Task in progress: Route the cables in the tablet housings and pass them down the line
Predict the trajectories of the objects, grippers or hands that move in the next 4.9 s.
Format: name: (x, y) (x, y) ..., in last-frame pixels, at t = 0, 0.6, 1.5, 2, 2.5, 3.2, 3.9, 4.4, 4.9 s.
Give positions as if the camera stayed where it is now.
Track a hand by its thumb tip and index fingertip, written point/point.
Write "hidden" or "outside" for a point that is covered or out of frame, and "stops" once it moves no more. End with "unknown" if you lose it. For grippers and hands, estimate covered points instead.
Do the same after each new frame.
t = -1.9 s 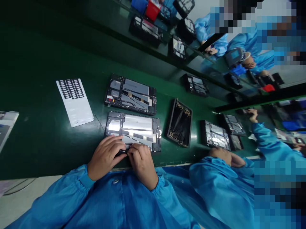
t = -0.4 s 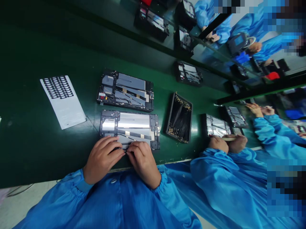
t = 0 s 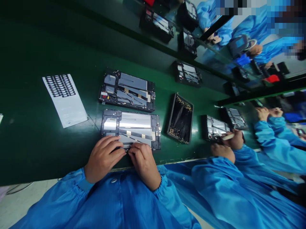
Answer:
black tablet housing with silver plate: (131, 130) (131, 130) (131, 133) (111, 144) (111, 144) (128, 133) stops
left hand: (123, 152)/(125, 153) (122, 152)/(125, 153) (122, 156)/(122, 155) (67, 109)/(50, 82) (69, 108)/(48, 80) (141, 160)/(141, 161) (144, 153)/(144, 155) (146, 153)/(146, 154) (147, 152)/(145, 154)
right hand: (131, 154)/(128, 152) (131, 154)/(127, 151) (132, 161)/(125, 154) (73, 107)/(70, 106) (59, 95)/(62, 95) (153, 158)/(149, 156) (150, 156)/(145, 151) (154, 156)/(150, 153) (154, 155)/(150, 152)

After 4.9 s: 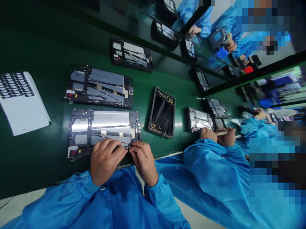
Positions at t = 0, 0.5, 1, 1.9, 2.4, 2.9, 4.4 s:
black tablet housing with silver plate: (105, 132) (105, 132) (104, 133) (105, 133) (107, 131) (100, 87) (97, 88)
black tablet housing with silver plate: (132, 55) (132, 55) (132, 55) (132, 55) (132, 55) (132, 55) (98, 144)
left hand: (125, 150)/(124, 151) (125, 150)/(124, 151) (125, 150)/(124, 151) (125, 150)/(124, 149) (88, 159)/(84, 140) (82, 105)/(75, 83) (49, 160)/(60, 149)
right hand: (132, 151)/(128, 149) (132, 153)/(128, 149) (133, 153)/(130, 150) (132, 151)/(131, 151) (135, 152)/(134, 142) (125, 110)/(126, 98) unknown

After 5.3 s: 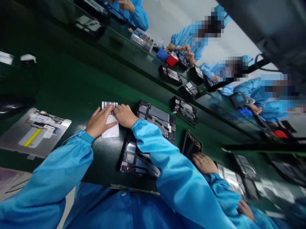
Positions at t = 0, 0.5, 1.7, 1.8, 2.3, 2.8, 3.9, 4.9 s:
black tablet housing with silver plate: (141, 159) (148, 156) (149, 154) (149, 154) (150, 154) (151, 154) (148, 156) (148, 156)
left hand: (115, 123)/(114, 105) (134, 158)/(134, 154) (139, 174)/(141, 176) (139, 174)/(141, 176) (141, 173)/(143, 174) (142, 173)/(142, 175) (113, 126)/(113, 111) (116, 127)/(113, 109)
right hand: (114, 112)/(115, 112) (153, 180)/(150, 179) (145, 178)/(142, 176) (147, 179)/(144, 176) (148, 179)/(146, 175) (148, 178)/(145, 175) (140, 170)/(141, 164) (152, 144)/(149, 145)

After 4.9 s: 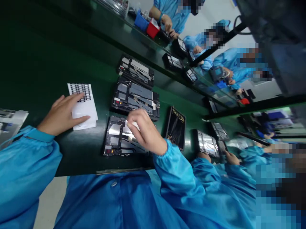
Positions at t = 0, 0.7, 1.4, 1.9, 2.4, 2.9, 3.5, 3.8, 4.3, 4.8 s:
black tablet housing with silver plate: (128, 136) (133, 137) (131, 136) (130, 136) (129, 136) (128, 136) (127, 136) (127, 137) (129, 134) (127, 143)
black tablet housing with silver plate: (137, 70) (137, 70) (137, 70) (137, 70) (137, 70) (137, 70) (137, 70) (137, 70) (137, 70) (82, 46)
left hand: (90, 114)/(83, 93) (146, 155)/(145, 156) (147, 155)/(147, 156) (148, 155)/(147, 156) (147, 155)/(147, 156) (147, 155)/(147, 156) (147, 156)/(147, 156) (147, 155)/(147, 156) (132, 155)/(134, 148) (67, 48)/(61, 44)
right hand: (128, 124)/(126, 125) (153, 159)/(148, 156) (151, 159)/(147, 155) (154, 158)/(152, 155) (153, 159)/(150, 155) (153, 158)/(150, 155) (152, 159)/(150, 155) (152, 159)/(150, 154) (145, 165)/(147, 153) (136, 96)/(132, 86)

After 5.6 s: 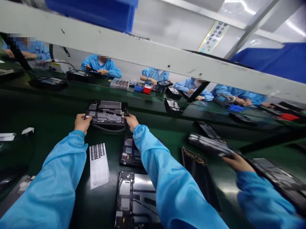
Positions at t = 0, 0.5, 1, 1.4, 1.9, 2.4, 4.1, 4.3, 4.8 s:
black tablet housing with silver plate: (141, 200) (141, 200) (150, 223) (151, 228) (151, 166) (147, 156) (148, 148) stops
black tablet housing with silver plate: (108, 113) (141, 173) (148, 198) (151, 201) (151, 149) (146, 140) (139, 201) (139, 201) hidden
black tablet housing with silver plate: hidden (181, 136) (181, 136) (181, 136) (181, 136) (181, 136) (149, 119) (153, 110) (151, 215)
left hand: (91, 116)/(87, 115) (116, 208)/(106, 187) (123, 225)/(117, 203) (124, 228)/(117, 203) (133, 170)/(124, 153) (134, 150)/(127, 138) (143, 110)/(140, 109) (135, 108)/(133, 102) (119, 208)/(121, 188)
right hand: (121, 114)/(121, 113) (181, 187)/(177, 168) (182, 217)/(177, 200) (181, 215)/(181, 204) (177, 161)/(175, 152) (174, 150)/(171, 142) unknown

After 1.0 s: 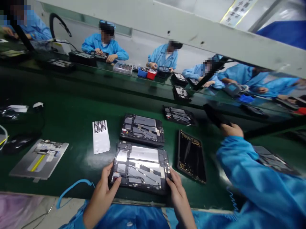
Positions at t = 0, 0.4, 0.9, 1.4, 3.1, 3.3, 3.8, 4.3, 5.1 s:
black tablet housing with silver plate: (141, 181) (142, 184) (146, 139) (143, 132) (144, 125) stops
black tablet housing with silver plate: (141, 165) (144, 168) (147, 126) (144, 119) (134, 169) (134, 169) hidden hidden hidden
black tablet housing with silver plate: (180, 116) (180, 116) (180, 116) (180, 116) (148, 99) (151, 87) (140, 170) (122, 171) (122, 171)
left hand: (118, 177)/(114, 164) (119, 179)/(115, 164) (128, 137)/(121, 125) (130, 123)/(124, 113) (143, 91)/(140, 90) (133, 85)/(132, 79) (115, 164)/(118, 152) (101, 140)/(100, 126) (102, 137)/(102, 125)
right hand: (168, 178)/(166, 168) (168, 176)/(169, 171) (169, 135)/(169, 129) (167, 126)/(167, 120) unknown

